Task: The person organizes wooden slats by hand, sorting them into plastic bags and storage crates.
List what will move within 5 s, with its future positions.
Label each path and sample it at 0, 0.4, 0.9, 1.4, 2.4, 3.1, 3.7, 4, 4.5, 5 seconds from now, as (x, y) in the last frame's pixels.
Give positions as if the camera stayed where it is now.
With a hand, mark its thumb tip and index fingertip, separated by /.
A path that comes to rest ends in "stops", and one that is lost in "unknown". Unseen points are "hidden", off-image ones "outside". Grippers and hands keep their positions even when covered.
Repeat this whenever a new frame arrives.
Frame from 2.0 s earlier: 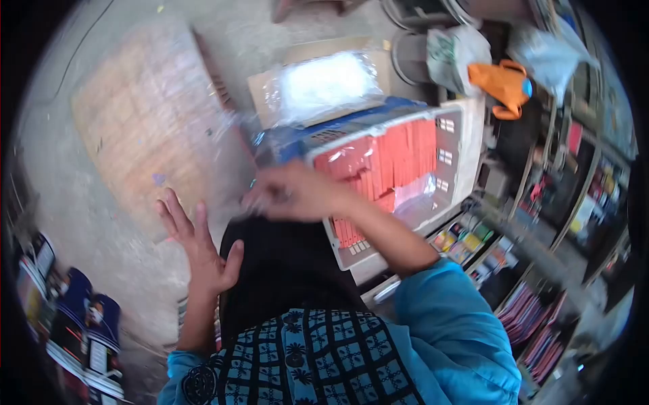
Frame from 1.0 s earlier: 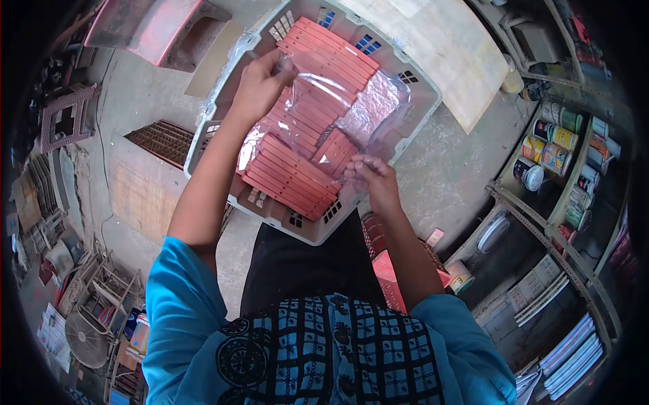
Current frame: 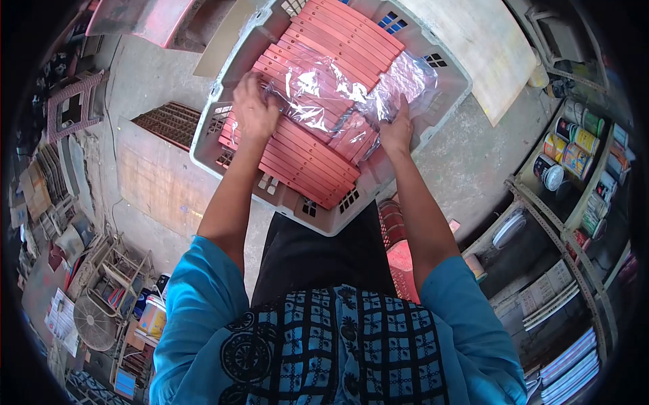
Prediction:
clear plastic bag: (324, 95) (323, 106) (316, 107) (316, 107) hidden hidden hidden hidden hidden hidden
left hand: (270, 96)/(261, 73) (301, 121)/(308, 90) (303, 123)/(303, 93) (293, 127)/(287, 95) unknown
right hand: (384, 122)/(405, 97) (375, 122)/(383, 98) (353, 151)/(354, 126) (350, 154)/(349, 128) (271, 303)/(257, 288) (214, 343)/(211, 335) (204, 356)/(207, 354) outside outside (261, 383)/(262, 380)

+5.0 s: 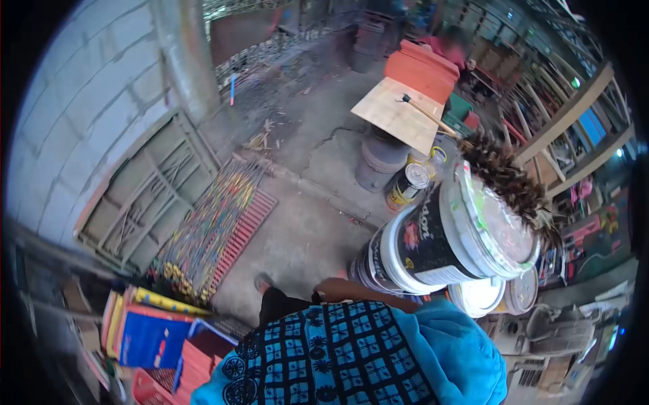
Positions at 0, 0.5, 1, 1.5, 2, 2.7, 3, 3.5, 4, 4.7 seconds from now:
left hand: (244, 340)/(242, 337) (217, 79)/(224, 71) outside outside (319, 18)/(322, 19) (306, 49)/(304, 51) (322, 43)/(319, 45) (376, 34)/(377, 36) (400, 38)/(402, 39) (437, 54)/(436, 55)
right hand: (322, 298)/(318, 295) (250, 49)/(244, 41) outside outside (345, 39)/(346, 38) (345, 28)/(344, 29) (366, 51)/(367, 54) (391, 53)/(391, 56) (411, 52)/(411, 53) (453, 69)/(453, 72)

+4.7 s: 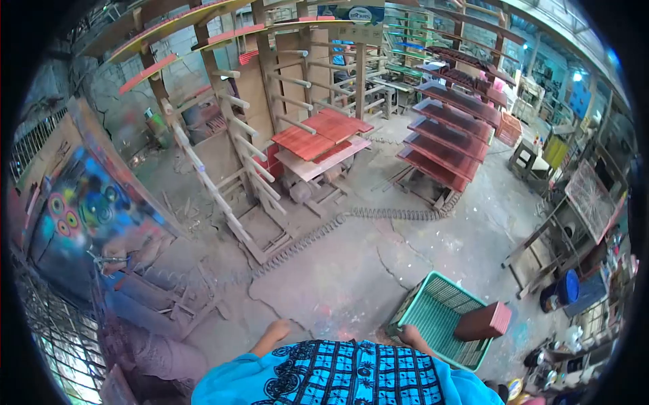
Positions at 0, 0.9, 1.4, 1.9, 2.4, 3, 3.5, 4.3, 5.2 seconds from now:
board covered with red wooden slats: (321, 133) (321, 133) (321, 133) (321, 133) (322, 135) (336, 145) (358, 179) (318, 211) outside
left hand: (289, 328)/(288, 326) (309, 174)/(311, 176) (293, 163)/(292, 168) (295, 151)/(292, 160) (295, 151)/(293, 159) (315, 168)/(314, 175) (355, 218)/(355, 226) (377, 263)/(380, 276) outside
right hand: (396, 332)/(398, 330) (391, 194)/(391, 195) (373, 125)/(373, 124) (358, 120)/(361, 121) (356, 117)/(359, 120) (374, 124)/(375, 129) (388, 142)/(391, 143) (299, 142)/(299, 150) (126, 304)/(131, 307)

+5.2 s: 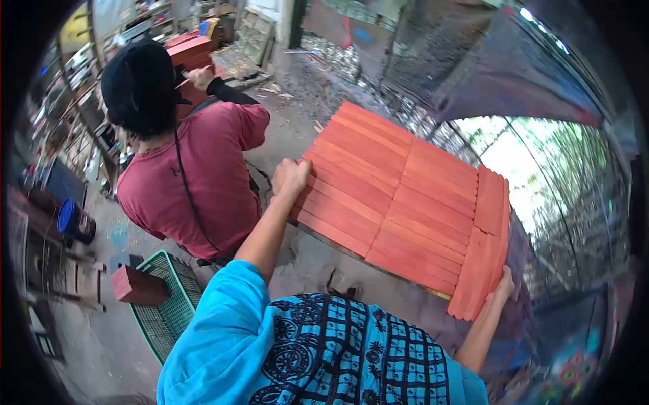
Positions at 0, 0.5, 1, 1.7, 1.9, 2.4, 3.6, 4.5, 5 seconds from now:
board covered with red wooden slats: (400, 205) (392, 137) (369, 93) (306, 48) (289, 39) (262, 24) (228, 17) (187, 22) (167, 29)
left hand: (306, 165)/(299, 171) (319, 124)/(312, 134) (310, 79)/(305, 88) (261, 51)/(258, 58) (249, 42)/(246, 48) (229, 29)/(227, 35) (203, 23)/(202, 27) (167, 31)/(167, 34) (150, 38)/(150, 41)
right hand: (505, 265)/(500, 266) (486, 172)/(481, 177) (453, 124)/(450, 128) (369, 56)/(368, 59) (350, 44)/(348, 47) (311, 21)/(309, 23) (267, 8)/(265, 10) (218, 10)/(218, 11) (192, 18)/(193, 20)

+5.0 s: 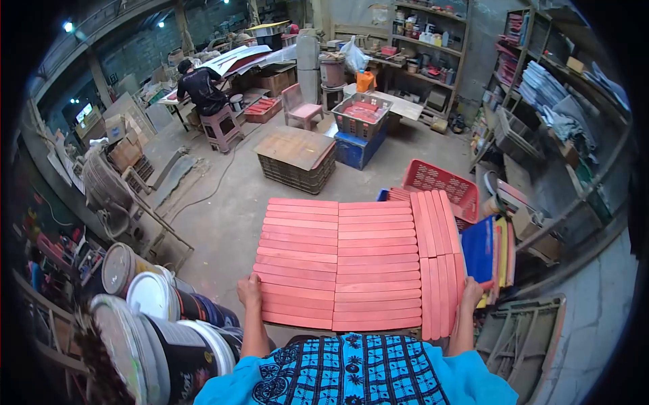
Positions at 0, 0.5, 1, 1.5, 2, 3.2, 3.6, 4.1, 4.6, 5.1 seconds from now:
board covered with red wooden slats: (359, 263) (290, 176) (288, 136) (286, 137) (291, 141) (299, 147) (299, 147) hidden hidden hidden
left hand: (255, 276)/(257, 280) (218, 185)/(219, 192) (236, 142)/(236, 148) (250, 130)/(249, 135) (262, 133)/(262, 137) (283, 147)/(284, 150) (293, 175)/(294, 176) (360, 256)/(365, 256) (356, 307)/(358, 307) (442, 363)/(441, 358)
right hand: (469, 279)/(467, 283) (374, 188)/(374, 196) (342, 146)/(342, 153) (321, 150)/(319, 152) (319, 151)/(319, 155) (244, 191)/(249, 195) (215, 251)/(215, 255) (236, 280)/(238, 286) (279, 353)/(284, 356) outside

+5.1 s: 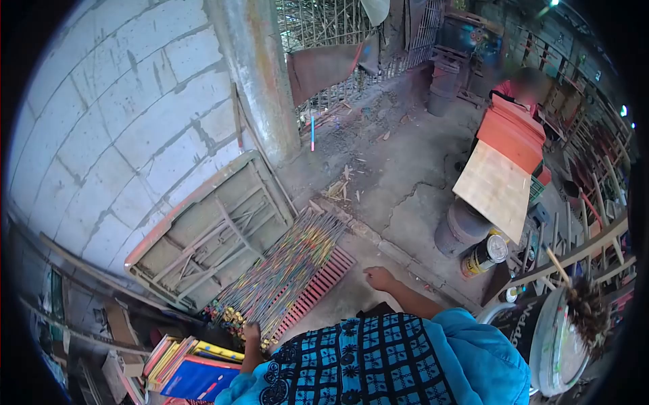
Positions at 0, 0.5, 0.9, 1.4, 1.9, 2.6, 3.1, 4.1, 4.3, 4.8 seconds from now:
left hand: (257, 324)/(257, 328) (310, 261)/(310, 261) (318, 202)/(315, 205) (371, 112)/(368, 114) (378, 101)/(377, 104) (417, 69)/(416, 71) (452, 71)/(452, 73) (503, 93)/(502, 94) (504, 96)/(502, 97) (539, 109)/(538, 110)
right hand: (368, 279)/(365, 275) (408, 207)/(407, 208) (417, 176)/(413, 177) (434, 156)/(435, 157) (444, 118)/(446, 120) (449, 94)/(450, 97) (470, 85)/(470, 88) (524, 113)/(523, 115) (535, 116)/(535, 119) (543, 128)/(542, 131)

